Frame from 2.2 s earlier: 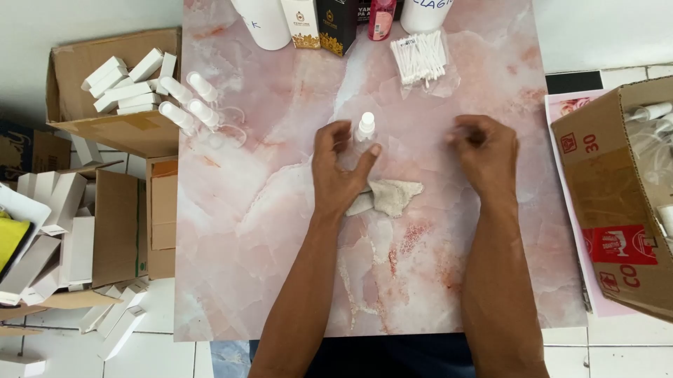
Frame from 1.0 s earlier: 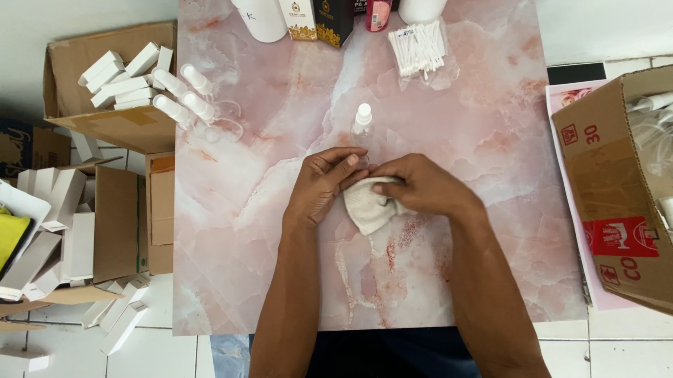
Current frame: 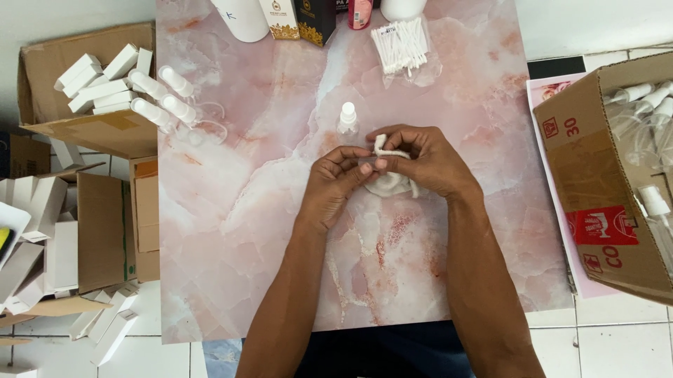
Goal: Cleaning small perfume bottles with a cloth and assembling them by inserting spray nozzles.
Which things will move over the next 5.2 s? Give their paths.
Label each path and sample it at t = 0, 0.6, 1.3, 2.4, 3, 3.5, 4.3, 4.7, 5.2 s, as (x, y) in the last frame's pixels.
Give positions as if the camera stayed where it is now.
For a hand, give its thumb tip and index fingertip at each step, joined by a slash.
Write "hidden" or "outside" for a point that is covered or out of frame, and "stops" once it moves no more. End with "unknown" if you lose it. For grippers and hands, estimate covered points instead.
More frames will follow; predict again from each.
off-white cloth: (390, 181) (397, 178) (387, 185) (411, 154) (392, 183) (381, 179) (442, 149) (426, 170) (434, 178)
small clear plastic cap: (367, 163) (367, 159) (354, 152) (365, 160) (381, 164) (384, 166) (387, 170) (395, 172) (397, 170)
left hand: (375, 164)/(371, 150) (365, 158)/(364, 149) (351, 146)/(352, 150) (378, 167)/(370, 151) (386, 173)/(382, 154) (388, 182)/(383, 156) (399, 177)/(389, 162) (403, 176)/(395, 164) (405, 178)/(400, 166)
right hand: (375, 165)/(381, 159) (380, 161)/(376, 155) (357, 155)/(359, 155) (422, 141)/(428, 145) (393, 171)/(397, 168) (385, 162)/(385, 157) (443, 133)/(462, 127) (410, 157)/(417, 140) (442, 184)/(438, 176)

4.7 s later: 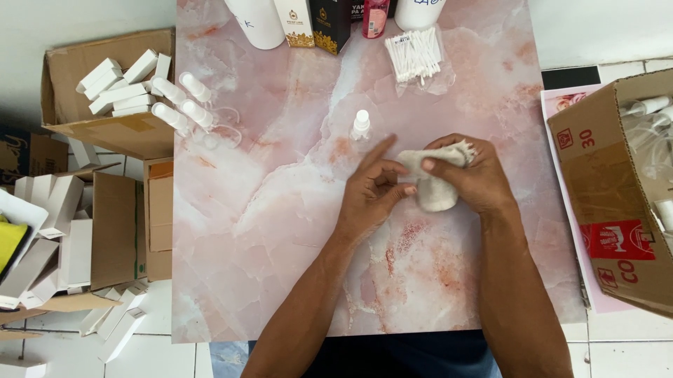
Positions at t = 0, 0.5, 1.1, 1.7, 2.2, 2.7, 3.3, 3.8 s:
off-white cloth: (436, 178) (445, 187) (423, 168) (424, 172) (455, 141) (429, 170) (422, 185) (428, 186)
left hand: (414, 185)/(406, 172) (415, 186)/(410, 174) (416, 183)/(413, 165) (417, 182)/(416, 166) (414, 180)/(418, 159) (418, 181)/(416, 166) (420, 188)/(418, 181) (413, 184)/(411, 170)
right hand: (421, 166)/(429, 149) (453, 193)/(449, 185) (417, 170)/(408, 185) (411, 178)/(407, 169) (441, 155)/(441, 152) (453, 149)/(415, 169) (415, 182)/(418, 175) (416, 188)/(420, 177)

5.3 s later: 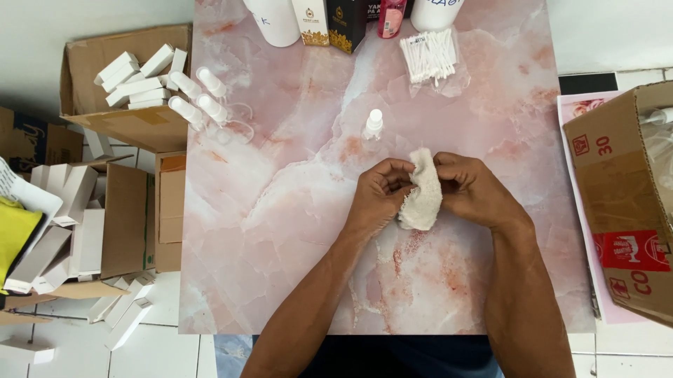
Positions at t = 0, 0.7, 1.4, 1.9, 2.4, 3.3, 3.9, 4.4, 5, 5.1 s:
off-white cloth: (423, 191) (468, 172) (446, 187) (444, 191) (443, 179) (434, 183) (460, 146) (441, 176) (468, 163) (460, 165)
left hand: (419, 188)/(415, 166) (420, 176)/(418, 169) (428, 199)/(437, 196) (429, 209)/(446, 181) (433, 205)/(437, 195) (421, 183)/(430, 176) (406, 165)/(418, 173) (423, 182)/(407, 194) (408, 171)/(417, 175) (420, 173)/(420, 173)
right hand: (408, 200)/(415, 205) (474, 169)/(476, 158) (435, 177)/(431, 166) (437, 185)/(431, 166) (437, 169)/(429, 164) (428, 173)/(424, 173) (459, 156)/(478, 138) (434, 186)/(438, 143) (494, 149)/(499, 141) (480, 151)/(484, 145)

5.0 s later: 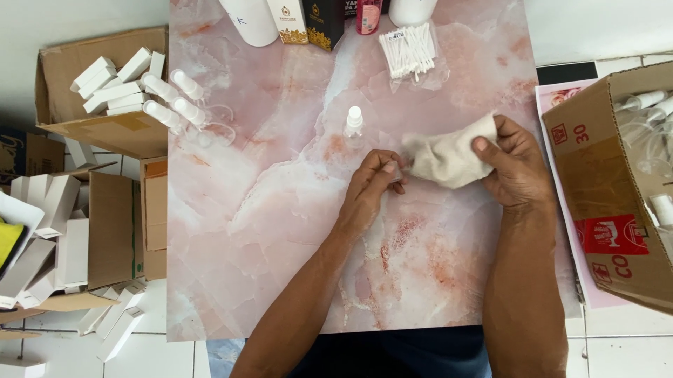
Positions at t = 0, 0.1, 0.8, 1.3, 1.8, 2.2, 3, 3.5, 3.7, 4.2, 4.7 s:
off-white cloth: (450, 155) (443, 158) (405, 168) (405, 177) (417, 160) (395, 181) (392, 190) (395, 179) (402, 182) (419, 159) (418, 149)
small clear plastic cap: (395, 168) (400, 167) (397, 173) (395, 169) (394, 167) (384, 168) stops
left hand: (392, 166)/(401, 169) (403, 167)/(403, 167) (408, 177)/(403, 160) (400, 172)/(396, 157) (398, 171)/(388, 159) (390, 174)/(382, 154) (385, 167)/(384, 161) (383, 162)/(385, 162) (387, 166)/(389, 166) (391, 174)/(383, 162) (390, 170)/(380, 174)
right hand: (475, 141)/(479, 133) (461, 143)/(465, 137) (407, 185)/(406, 159) (405, 176)/(405, 165) (421, 156)/(426, 146) (394, 170)/(390, 164) (384, 180)/(380, 176) (370, 192)/(377, 183) (381, 177)/(386, 186) (429, 159)/(418, 147) (447, 154)/(428, 153)

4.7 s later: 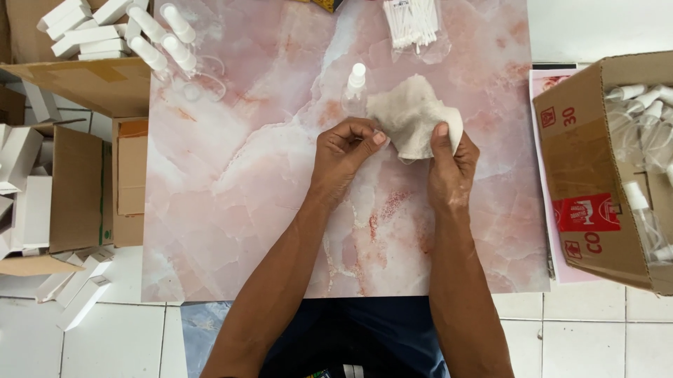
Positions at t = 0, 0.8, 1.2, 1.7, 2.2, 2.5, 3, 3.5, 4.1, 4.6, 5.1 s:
off-white cloth: (414, 119) (390, 138) (393, 135) (393, 140) (393, 143) (405, 136) (438, 131) (424, 128) (414, 139) (427, 155) (402, 159)
small clear plastic cap: (380, 135) (373, 129) hidden hidden hidden hidden (388, 142) (388, 146) (388, 150) (386, 143) (387, 136)
left hand: (387, 135)/(376, 139) (380, 126)/(375, 132) (389, 134)/(396, 137) (377, 155)/(396, 135) (375, 145)/(392, 136) (393, 148)/(390, 148) (388, 138)/(384, 139) (372, 152)/(382, 104) (391, 148)/(390, 153) (392, 150)/(382, 120) (386, 135)/(384, 127)
right hand: (443, 125)/(424, 123) (406, 156)/(393, 129) (392, 145)/(384, 136) (393, 140)/(390, 143) (401, 139)/(399, 151) (404, 133)/(401, 126) (501, 128)/(445, 107) (416, 149)/(423, 116) (429, 148)/(436, 151) (427, 123)/(436, 115) (396, 136)/(397, 127)

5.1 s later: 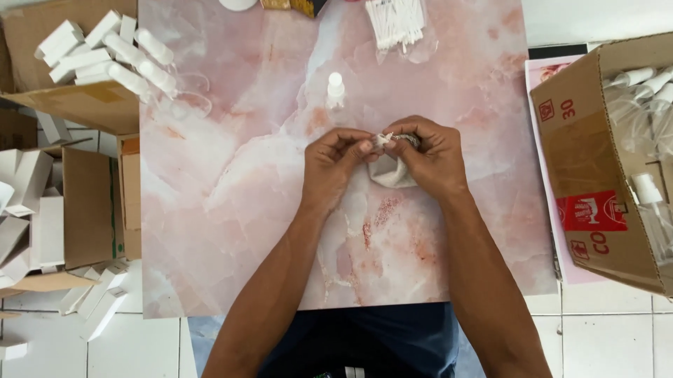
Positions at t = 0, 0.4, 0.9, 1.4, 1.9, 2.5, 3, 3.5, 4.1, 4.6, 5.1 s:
off-white cloth: (391, 166) (382, 169) (389, 162) (378, 166) (381, 167) (398, 164) (428, 131) (379, 157) (374, 161) (368, 167) (400, 135)
small clear plastic cap: (374, 143) (363, 141) (375, 141) (367, 138) (366, 141) (379, 148) (376, 144) (364, 132) hidden hidden (362, 142)
left hand: (373, 142)/(371, 134) (360, 132)/(362, 132) (372, 142)/(370, 132) (364, 139)/(361, 127) (372, 145)/(362, 131) (384, 154)/(377, 138) (377, 146)/(374, 133) (364, 131)/(363, 135) (373, 144)/(384, 147) (383, 163)/(385, 153) (356, 144)/(360, 139)
right hand: (383, 142)/(384, 133) (377, 153)/(369, 142) (381, 143)/(389, 133) (382, 146)/(375, 134) (375, 153)/(369, 135) (393, 144)/(384, 141) (437, 107)/(446, 111) (391, 141)/(381, 139) (375, 143)/(376, 126) (384, 138)/(375, 147) (424, 109)/(440, 88)

